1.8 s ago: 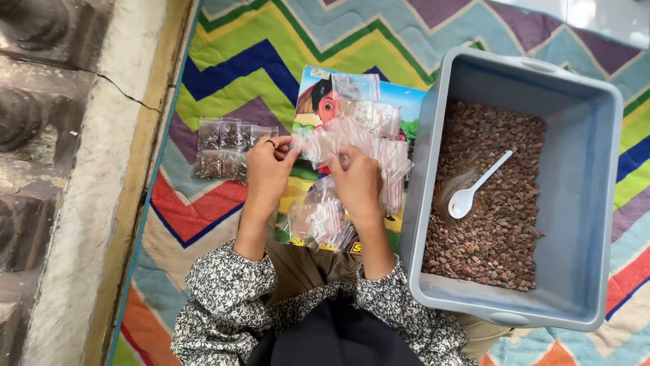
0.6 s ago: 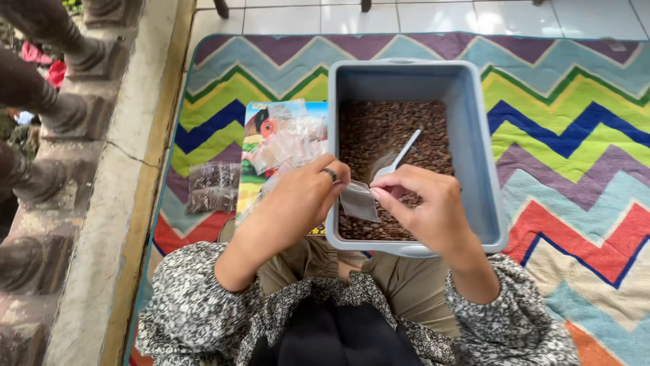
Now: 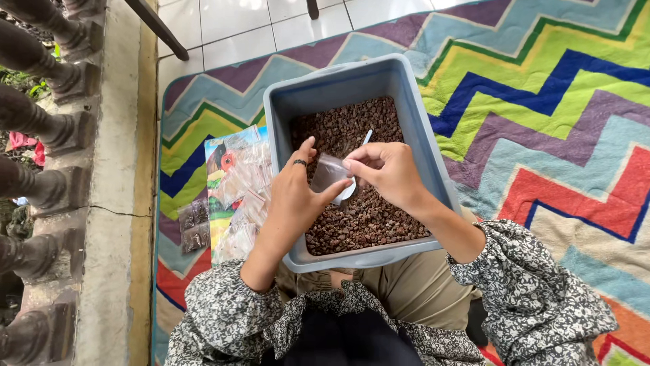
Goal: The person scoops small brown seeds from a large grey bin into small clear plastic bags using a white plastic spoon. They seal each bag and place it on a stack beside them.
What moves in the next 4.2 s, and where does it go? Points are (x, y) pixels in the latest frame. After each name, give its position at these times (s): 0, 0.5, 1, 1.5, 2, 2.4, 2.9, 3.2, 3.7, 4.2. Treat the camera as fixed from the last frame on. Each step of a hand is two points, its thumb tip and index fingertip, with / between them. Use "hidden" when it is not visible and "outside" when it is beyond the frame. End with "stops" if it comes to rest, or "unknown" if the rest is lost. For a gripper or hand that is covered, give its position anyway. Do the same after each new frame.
small clear zip bag: (331, 174) (329, 175) (324, 177) (316, 176) (319, 171) (317, 166) (315, 164) (312, 162) (317, 166) (317, 167)
white plastic spoon: (357, 161) (357, 161) (357, 161) (355, 167) (373, 169) (350, 157) (346, 173) (359, 143) (355, 126) (345, 133)
left hand: (347, 183)/(310, 140) (345, 185)/(318, 153) (332, 188)/(319, 155) (322, 187)/(318, 161) (324, 181)/(320, 155) (322, 178)/(317, 152) (321, 177)/(313, 145) (319, 177)/(310, 146) (326, 178)/(314, 150) (328, 178)/(313, 155)
right hand: (349, 164)/(345, 164) (338, 169)/(337, 171) (334, 177)/(331, 174) (361, 130)/(371, 140) (360, 136)/(369, 141) (346, 128)/(343, 127) (340, 148)/(337, 149) (361, 109)/(359, 108) (368, 87)/(365, 83) (349, 108)/(347, 98)

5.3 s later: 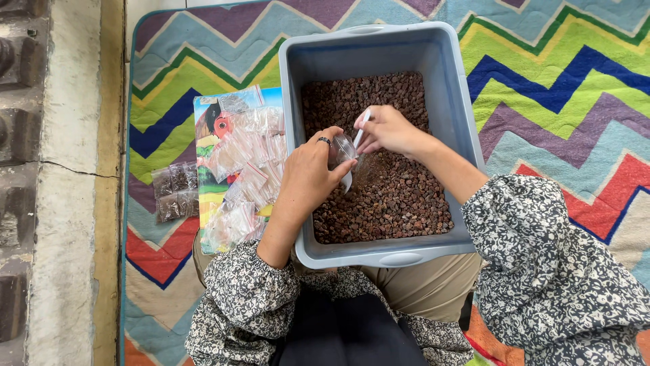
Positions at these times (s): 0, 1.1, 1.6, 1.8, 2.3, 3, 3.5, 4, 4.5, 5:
small clear zip bag: (342, 150) (342, 151) (342, 150) (342, 150) (342, 150) (342, 149) (341, 149) (340, 146) (329, 140) (341, 150)
white plastic spoon: (354, 150) (383, 107) (385, 105) (385, 106) (387, 103) (389, 103) (388, 103) (399, 96) (383, 122) (363, 151)
left hand: (349, 163)/(339, 132) (349, 162)/(338, 130) (350, 162)/(335, 130) (350, 163)/(337, 130) (349, 162)/(337, 131) (349, 163)/(337, 132) (349, 162)/(337, 133) (351, 157)/(337, 129) (347, 146)/(334, 128) (354, 160)/(340, 132)
right hand: (360, 125)/(353, 130) (418, 66)/(409, 61) (423, 67)/(414, 62) (420, 68)/(412, 64) (426, 64)/(419, 61) (428, 64)/(422, 60) (427, 66)/(421, 61) (440, 60)/(434, 54) (399, 88)/(393, 91) (374, 118)/(365, 124)

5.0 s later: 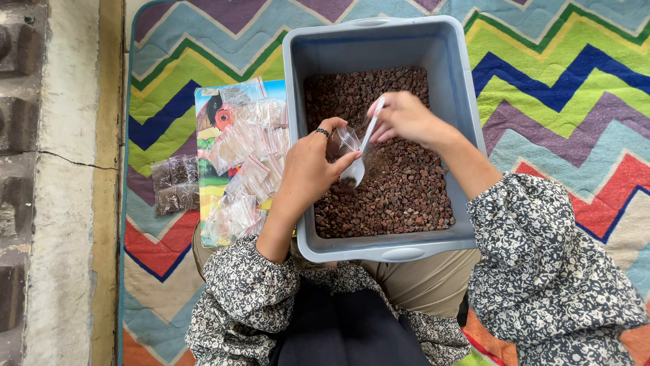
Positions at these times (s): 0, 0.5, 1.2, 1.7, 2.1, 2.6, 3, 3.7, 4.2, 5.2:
small clear zip bag: (343, 143) (343, 142) (343, 144) (343, 143) (344, 141) (341, 141) (345, 135) (360, 118) (361, 129) (357, 146)
white plastic spoon: (365, 145) (398, 93) (392, 95) (393, 96) (402, 94) (376, 150) stops
left hand: (357, 154)/(342, 125) (354, 155)/(342, 124) (355, 155)/(341, 127) (356, 156)/(342, 129) (357, 154)/(341, 125) (358, 153)/(340, 126) (360, 132)/(340, 117) (361, 134)/(356, 124) (352, 122)/(352, 140) (350, 131)/(346, 154)
right hand: (377, 112)/(367, 119) (443, 57)/(433, 48) (434, 57)/(425, 50) (434, 57)/(426, 51) (442, 63)/(431, 52) (395, 124)/(397, 114) (348, 159)/(347, 152) (367, 140)/(353, 131) (367, 130)/(364, 147) (357, 145)/(365, 168)

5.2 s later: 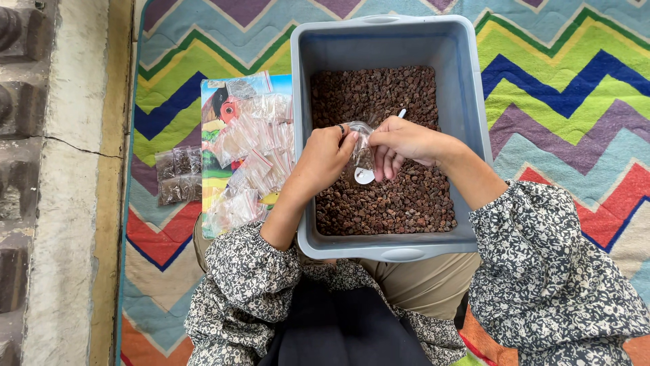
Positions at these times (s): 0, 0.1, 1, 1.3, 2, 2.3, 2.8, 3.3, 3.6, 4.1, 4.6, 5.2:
small clear zip bag: (360, 144) (359, 145) (360, 145) (362, 150) (364, 146) (363, 135) (363, 140) (363, 131) (361, 134) (360, 144) (362, 135) (358, 125)
left hand: (353, 129)/(349, 152) (353, 130)/(349, 152) (351, 123)/(355, 141) (349, 128)/(351, 146) (349, 129)/(352, 146) (346, 124)/(353, 139) (349, 127)/(355, 144) (345, 120)/(354, 120) (343, 119)/(351, 122) (358, 127)/(359, 132) (377, 138)/(368, 125) (354, 135)/(343, 105)
right hand: (360, 143)/(367, 167) (359, 143)/(368, 167) (367, 143)/(366, 167) (373, 147)/(375, 173) (376, 148)/(383, 171) (377, 126)/(372, 138) (371, 128)/(370, 146) (376, 117)/(369, 120) (371, 123)/(367, 125) (366, 134)/(363, 134) (371, 121)/(367, 122) (368, 122)/(368, 130)

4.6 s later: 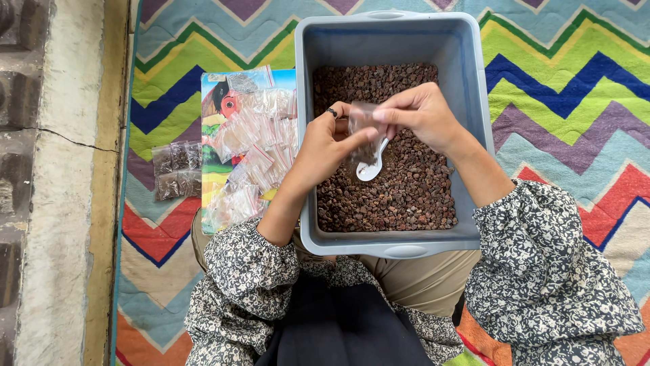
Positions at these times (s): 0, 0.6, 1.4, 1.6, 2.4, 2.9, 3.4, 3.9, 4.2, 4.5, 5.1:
small clear zip bag: (366, 130) (362, 120) (364, 124) (299, 189) (162, 172) (174, 166) (175, 159) stops
small clear zip bag: hidden hidden hidden hidden hidden hidden hidden (226, 198) (235, 195) (216, 196) (306, 200)
left hand: (381, 133)/(372, 120) (357, 131)/(346, 100) (359, 170)/(354, 127) (269, 228)/(276, 199) (150, 177)/(145, 164) (164, 170)/(164, 160) (105, 164)/(100, 157) (234, 220)/(220, 181) (241, 214)/(231, 185) (227, 213)/(209, 187) (327, 217)/(306, 174)
right hand: (375, 116)/(371, 118) (372, 117)/(371, 125) (365, 145)/(356, 135) (314, 208)/(311, 185) (177, 173)/(183, 163) (183, 169)/(186, 161) (66, 196)/(76, 175) (240, 203)/(235, 185) (242, 197)/(240, 192) (215, 205)/(215, 197) (321, 198)/(323, 181)

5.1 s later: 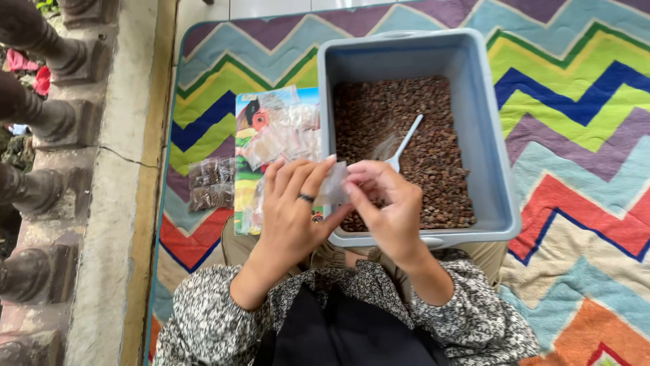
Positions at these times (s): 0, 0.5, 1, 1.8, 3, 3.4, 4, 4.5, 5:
white plastic spoon: (400, 150) (400, 150) (397, 153) (392, 142) (416, 103) (414, 98) (415, 97) (424, 92) (400, 125)
small clear zip bag: (333, 184) (391, 150) (373, 139) stops
left hand: (352, 201)/(333, 159) (408, 165)/(405, 125) (384, 149)/(373, 120) (381, 151)/(368, 121) (384, 152)/(370, 118) (381, 150)/(366, 113) (377, 148)/(368, 119) stops
right hand: (346, 183)/(348, 167) (403, 147)/(397, 143) (415, 110)/(433, 118) (395, 112)/(398, 103) (449, 65)/(446, 55) (447, 65)/(451, 55) (446, 68)/(450, 63) (467, 62)/(469, 57) (419, 96)/(412, 94)

